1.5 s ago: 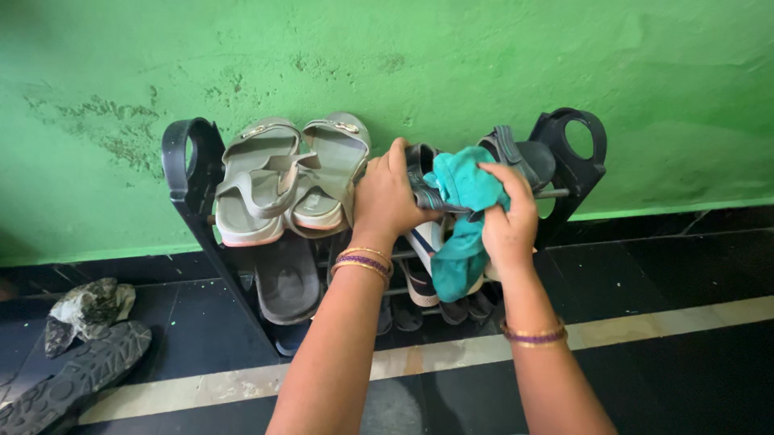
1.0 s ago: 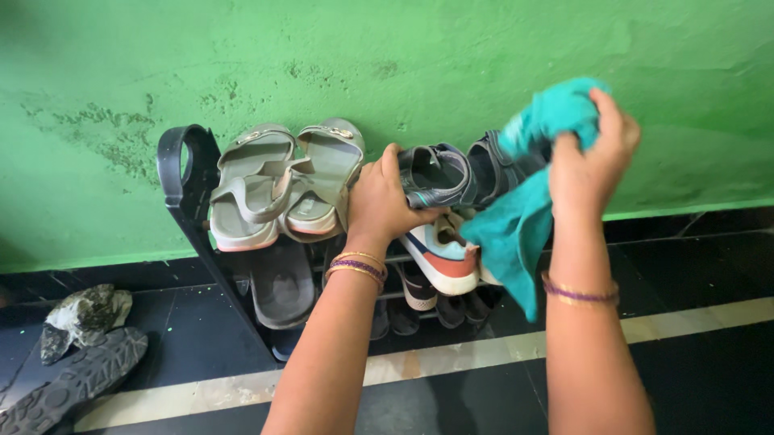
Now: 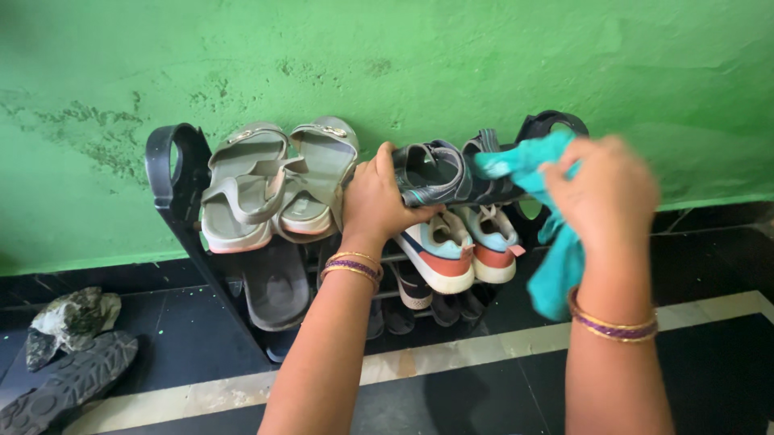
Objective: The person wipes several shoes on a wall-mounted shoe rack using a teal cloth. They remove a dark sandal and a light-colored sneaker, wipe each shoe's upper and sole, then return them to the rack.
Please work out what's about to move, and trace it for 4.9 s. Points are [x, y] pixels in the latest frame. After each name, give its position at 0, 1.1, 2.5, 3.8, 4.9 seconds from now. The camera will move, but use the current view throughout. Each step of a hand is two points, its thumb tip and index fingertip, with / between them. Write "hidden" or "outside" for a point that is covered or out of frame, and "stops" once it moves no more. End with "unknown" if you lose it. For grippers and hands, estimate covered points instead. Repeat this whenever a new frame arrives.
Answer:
teal cloth: [542, 193] [483, 173] [527, 152] [466, 211] [460, 212]
dark strapped sandal: [462, 173] [437, 172] [449, 166] [438, 163] [443, 162]
right hand: [547, 171]/[569, 173] [484, 132]/[494, 97] [576, 92]/[578, 88] [441, 180]/[416, 134] [443, 171]/[455, 107]

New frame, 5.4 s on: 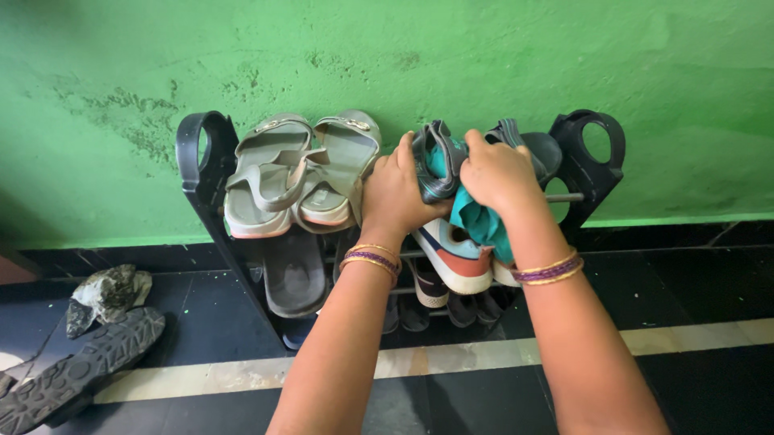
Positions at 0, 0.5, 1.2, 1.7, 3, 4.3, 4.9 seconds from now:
teal cloth: [479, 217] [476, 223] [536, 178] [527, 165] [537, 208] [499, 190] [491, 196]
dark strapped sandal: [466, 160] [481, 162] [474, 162] [475, 162] [474, 166] [478, 156] [481, 155]
left hand: [448, 208]/[407, 133] [457, 207]/[409, 132] [460, 202]/[406, 131] [460, 203]/[407, 132] [459, 206]/[407, 135] [465, 198]/[401, 132] [460, 189]/[401, 135]
right hand: [471, 162]/[473, 145] [489, 176]/[491, 170] [544, 143]/[542, 124] [550, 146]/[552, 148] [558, 161]/[550, 149] [494, 200]/[501, 192] [485, 199]/[498, 189]

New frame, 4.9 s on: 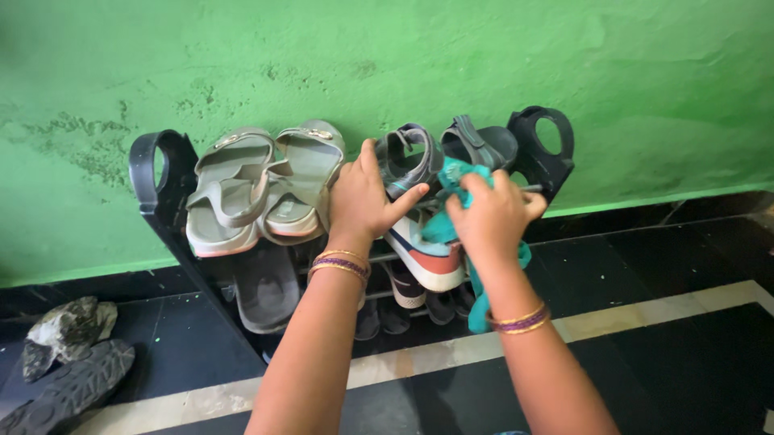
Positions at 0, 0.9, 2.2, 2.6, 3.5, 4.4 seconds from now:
teal cloth: [457, 193] [444, 204] [483, 219] [485, 232] [501, 210] [531, 171]
dark strapped sandal: [444, 155] [443, 152] [437, 154] [453, 155] [460, 181] [435, 133]
left hand: [427, 189]/[365, 141] [426, 188]/[365, 141] [422, 195]/[370, 136] [404, 189]/[410, 159] [432, 204]/[459, 196] [391, 180]/[406, 148]
right hand: [451, 197]/[462, 186] [439, 196]/[451, 183] [494, 168]/[510, 161] [491, 176]/[507, 162] [514, 147]/[503, 132] [563, 137]/[560, 124]

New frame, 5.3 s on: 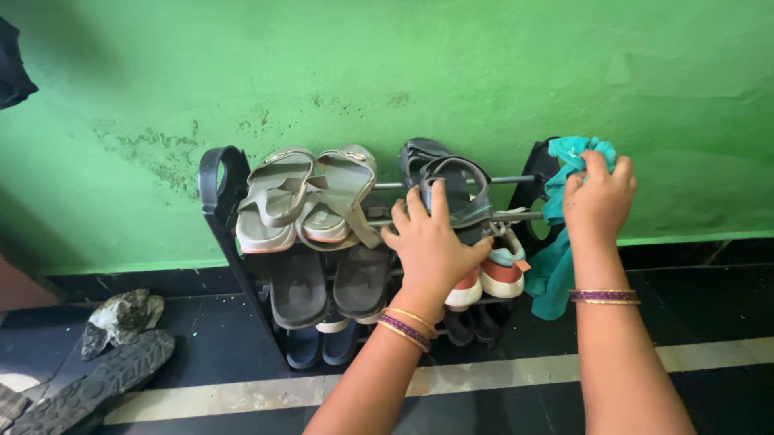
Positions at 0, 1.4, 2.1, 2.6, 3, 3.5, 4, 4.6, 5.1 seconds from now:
teal cloth: [559, 217] [499, 267] [486, 239] [480, 226] [521, 193] [482, 209] [481, 211] [492, 217] [488, 224]
dark strapped sandal: [445, 184] [474, 189] [462, 172] [454, 187] [469, 185] [455, 193] stops
left hand: [485, 246]/[435, 179] [473, 225]/[460, 172] [469, 223]/[456, 185] [473, 231]/[454, 184] stops
right hand: [580, 175]/[583, 156] [504, 253]/[511, 232] [495, 272]/[488, 234] [450, 175]/[461, 151] [587, 135]/[599, 141] [438, 163]/[453, 135] [458, 167]/[469, 142] [456, 165]/[481, 145] [466, 169]/[498, 150]

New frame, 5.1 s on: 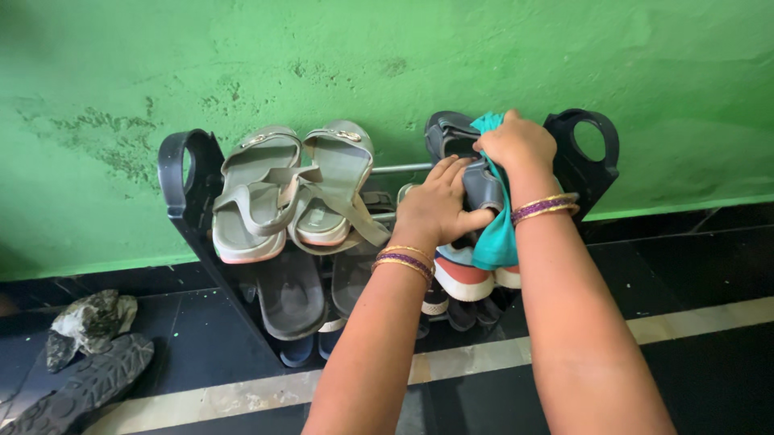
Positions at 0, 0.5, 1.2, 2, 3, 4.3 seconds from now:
teal cloth: [502, 205] [495, 176] [475, 130] [474, 122] [487, 138] [497, 201]
right hand: [477, 146]/[512, 122] [458, 141]/[478, 97] [459, 136]/[463, 106] [491, 116]/[500, 103] [471, 117]/[475, 106] [466, 138]/[462, 118]

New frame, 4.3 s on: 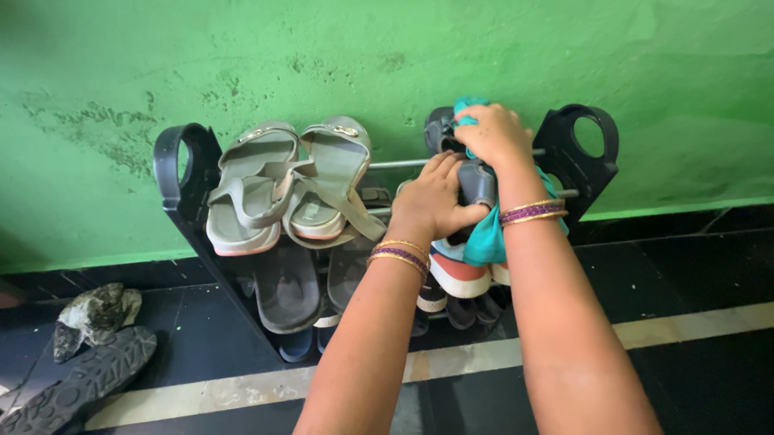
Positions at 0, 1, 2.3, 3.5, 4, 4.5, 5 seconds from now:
teal cloth: [493, 199] [518, 151] [494, 210] [259, 390] [310, 399] outside [410, 410]
dark strapped sandal: [467, 169] [470, 170] [500, 151] hidden hidden [477, 171] [477, 171]
dark strapped sandal: [80, 382] [80, 382] [80, 382] [56, 400] [62, 410] outside [413, 398]
left hand: [487, 210]/[457, 159] [488, 209]/[457, 160] [474, 213]/[473, 181] [69, 416]/[43, 399] outside/[21, 423] outside/[107, 427] outside/[405, 388]
right hand: [462, 135]/[459, 116] [556, 121]/[557, 116] [498, 246]/[534, 209] [268, 374]/[286, 320] [311, 388]/[314, 348] [303, 411]/[300, 366] [414, 392]/[407, 348]

